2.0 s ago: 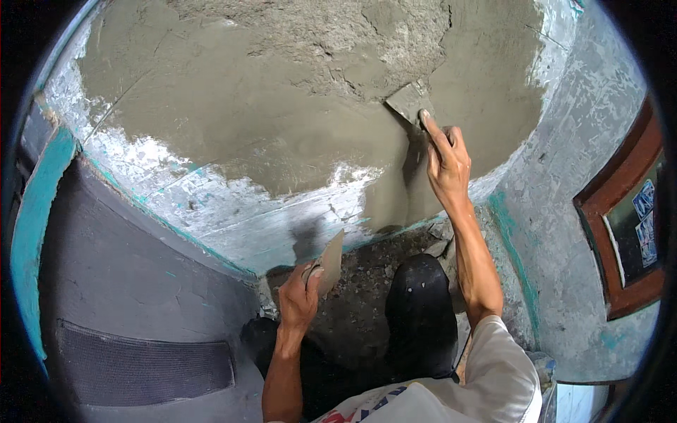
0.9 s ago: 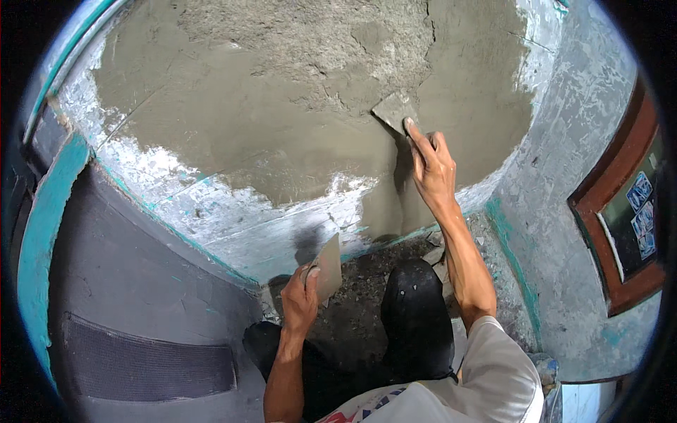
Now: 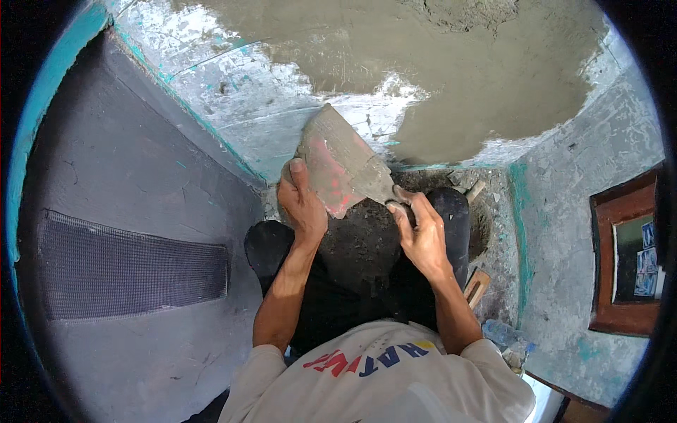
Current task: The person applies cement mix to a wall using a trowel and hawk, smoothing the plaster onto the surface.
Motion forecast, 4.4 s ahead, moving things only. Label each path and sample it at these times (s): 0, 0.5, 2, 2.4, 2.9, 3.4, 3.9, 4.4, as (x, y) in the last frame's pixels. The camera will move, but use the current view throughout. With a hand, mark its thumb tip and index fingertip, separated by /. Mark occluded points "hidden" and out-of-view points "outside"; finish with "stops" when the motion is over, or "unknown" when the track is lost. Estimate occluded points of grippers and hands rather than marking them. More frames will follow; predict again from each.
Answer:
small metal putty trowel: (383, 192) (381, 106) (502, 137) (455, 221) (444, 216) (455, 233) (483, 228) outside
flat plastering hawk plate with red marks: (338, 161) (351, 171) (320, 165) (312, 163) (335, 166) (337, 170) (335, 169) (343, 169)
left hand: (297, 162)/(313, 162) (330, 173)/(333, 166) (281, 163)/(291, 170) (275, 158)/(287, 160) (304, 161)/(312, 170) (304, 160)/(308, 169) (306, 158)/(311, 165) (314, 160)/(319, 168)
right hand: (397, 207)/(400, 187) (395, 144)/(402, 121) (511, 161)/(514, 156) (464, 235)/(466, 234) (445, 240)/(446, 238) (465, 232)/(465, 229) (487, 246)/(485, 236) (531, 42)/(531, 24)

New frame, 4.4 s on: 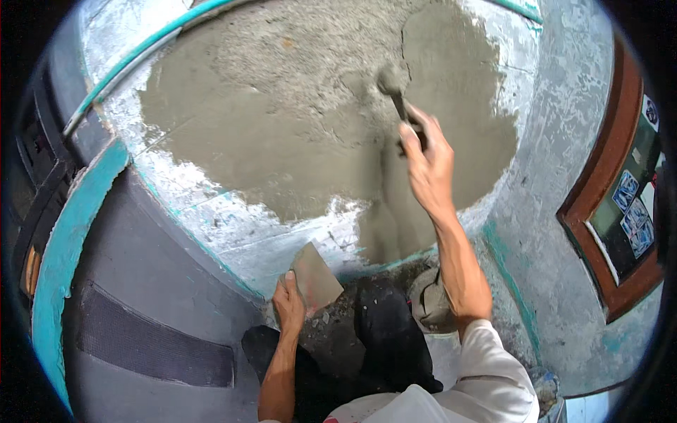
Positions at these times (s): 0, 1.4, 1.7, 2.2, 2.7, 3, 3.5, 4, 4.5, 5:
small metal putty trowel: (394, 89) (389, 45) (347, 49) (330, 88) (336, 81) (318, 98) (349, 56) (383, 120) (363, 139) (356, 179)
flat plastering hawk plate with red marks: (314, 278) (289, 83) (288, 80) (295, 78) (271, 80) (278, 90) (278, 84) (281, 85) (306, 126) (320, 206)
left hand: (289, 274)/(297, 280) (293, 44)/(267, 49) (285, 43)/(261, 48) (304, 46)/(277, 48) (271, 44)/(249, 52) (276, 52)/(254, 59) (268, 50)/(251, 63) (241, 54)/(241, 88) (245, 104)/(270, 105) (279, 171)/(297, 172)
right hand: (407, 132)/(407, 114) (409, 85)/(396, 55) (376, 92)/(364, 61) (354, 127)/(346, 98) (360, 130)/(351, 98) (340, 139)/(332, 110) (367, 100)/(362, 70) (391, 161)/(392, 131) (384, 182)/(381, 156) (377, 208)/(364, 193)

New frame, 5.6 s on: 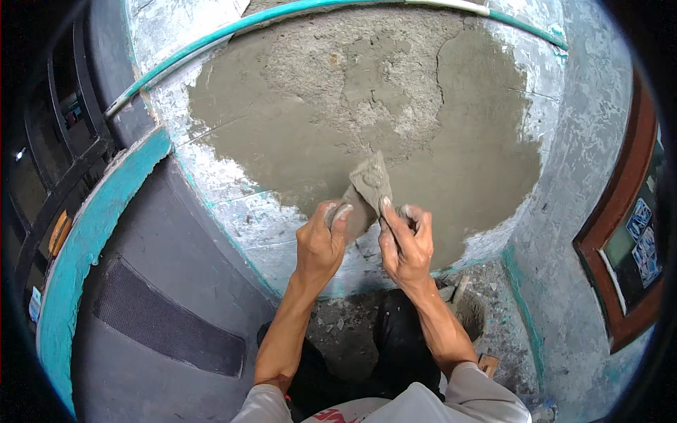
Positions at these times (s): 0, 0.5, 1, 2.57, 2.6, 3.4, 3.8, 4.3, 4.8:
small metal putty trowel: (372, 182) (382, 117) (331, 61) (379, 142) (382, 147) (463, 273) (480, 309) hidden hidden
flat plastering hawk plate with red marks: (355, 213) (326, 248) (324, 253) (319, 260) (318, 260) (295, 259) (291, 259) (314, 259) (326, 266)
left hand: (345, 212)/(339, 204) (307, 250)/(307, 248) (307, 254)/(307, 253) (302, 262)/(306, 263) (298, 260)/(302, 262) (257, 258)/(271, 252) (255, 259)/(269, 253) (280, 257)/(294, 252) (298, 257)/(309, 257)
right hand: (386, 231)/(386, 203) (399, 150)/(409, 119) (358, 86)/(350, 65) (397, 169)/(393, 150) (400, 175)/(397, 157) (468, 338)/(470, 336) (485, 314)/(490, 311) (474, 339)/(475, 339) (453, 329)/(456, 326)

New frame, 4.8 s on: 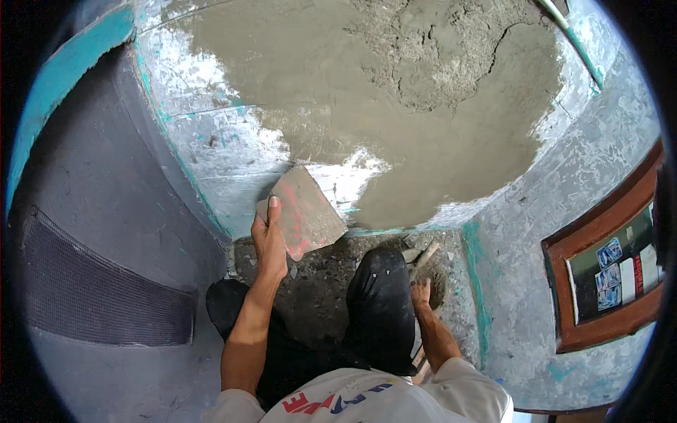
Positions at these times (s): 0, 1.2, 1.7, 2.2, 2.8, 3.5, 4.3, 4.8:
small metal putty trowel: hidden (401, 278) (385, 295) (389, 289) (388, 302) (426, 283) (416, 300) (409, 312)
flat plastering hawk plate with red marks: (304, 211) (295, 217) (298, 219) (298, 218) (301, 220) (352, 234) (412, 259) (424, 227)
left hand: (272, 198)/(282, 197) (269, 200)/(272, 198) (273, 201)/(271, 198) (274, 200)/(274, 196) (277, 201)/(279, 201) (328, 211)/(334, 213) (392, 233)/(399, 234) (402, 230)/(401, 221)
right hand: (408, 291)/(410, 289) (394, 287)/(399, 285) (394, 295)/(394, 287) (401, 295)/(402, 293) (386, 294)/(389, 293) (439, 292)/(437, 286) (432, 302)/(435, 291) (405, 280)/(412, 251)

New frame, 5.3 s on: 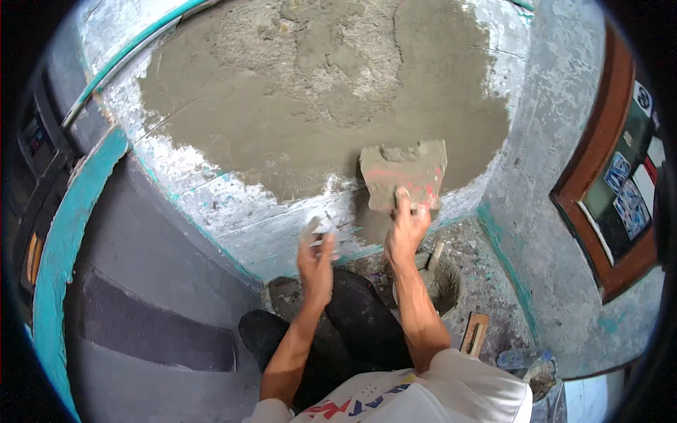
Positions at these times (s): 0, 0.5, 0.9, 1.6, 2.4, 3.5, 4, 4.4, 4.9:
flat plastering hawk plate with red marks: (403, 174) (359, 120) (306, 132) (337, 118) (276, 153) (386, 141) (357, 127) (304, 148) (281, 166)
left hand: (330, 236)/(319, 220) (293, 256)/(278, 241) (287, 257)/(272, 239) (280, 255)/(264, 239) (281, 254)/(263, 238) (275, 256)/(258, 240) (273, 257)/(255, 241) stops
right hand: (404, 191)/(400, 186) (354, 149)/(366, 123) (304, 163)/(310, 136) (325, 148)/(340, 126) (285, 188)/(287, 159) (378, 165)/(389, 145) (347, 166)/(355, 138) (317, 185)/(312, 157) (307, 185)/(281, 163)

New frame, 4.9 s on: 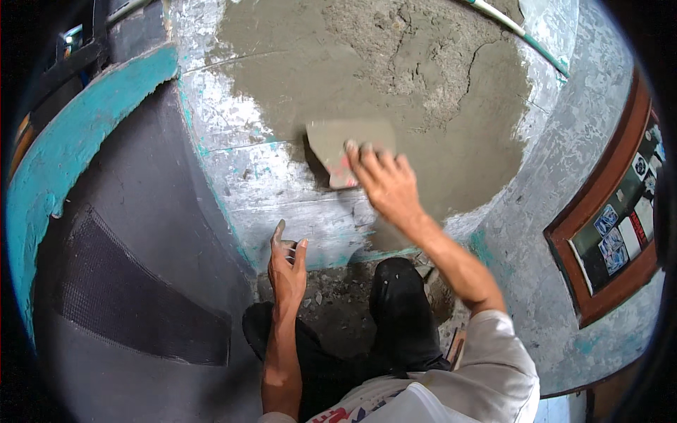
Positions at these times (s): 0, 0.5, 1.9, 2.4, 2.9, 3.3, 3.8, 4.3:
flat plastering hawk plate with red marks: (348, 149) (357, 124) (431, 167) (347, 184) (350, 156) (345, 98) (335, 148) (327, 79)
left hand: (304, 242)/(281, 222) (309, 241)/(287, 221) (318, 245)/(299, 224) (320, 243)/(301, 222) (313, 244)/(294, 225) (295, 239)/(269, 221) (296, 237)/(266, 220) (291, 238)/(255, 221)
right hand: (367, 175)/(353, 146) (389, 135)/(373, 119) (426, 196)/(436, 174) (367, 210)/(371, 187) (350, 189)/(357, 164) (358, 133)/(353, 104) (358, 179)/(347, 153) (344, 133)/(338, 108)

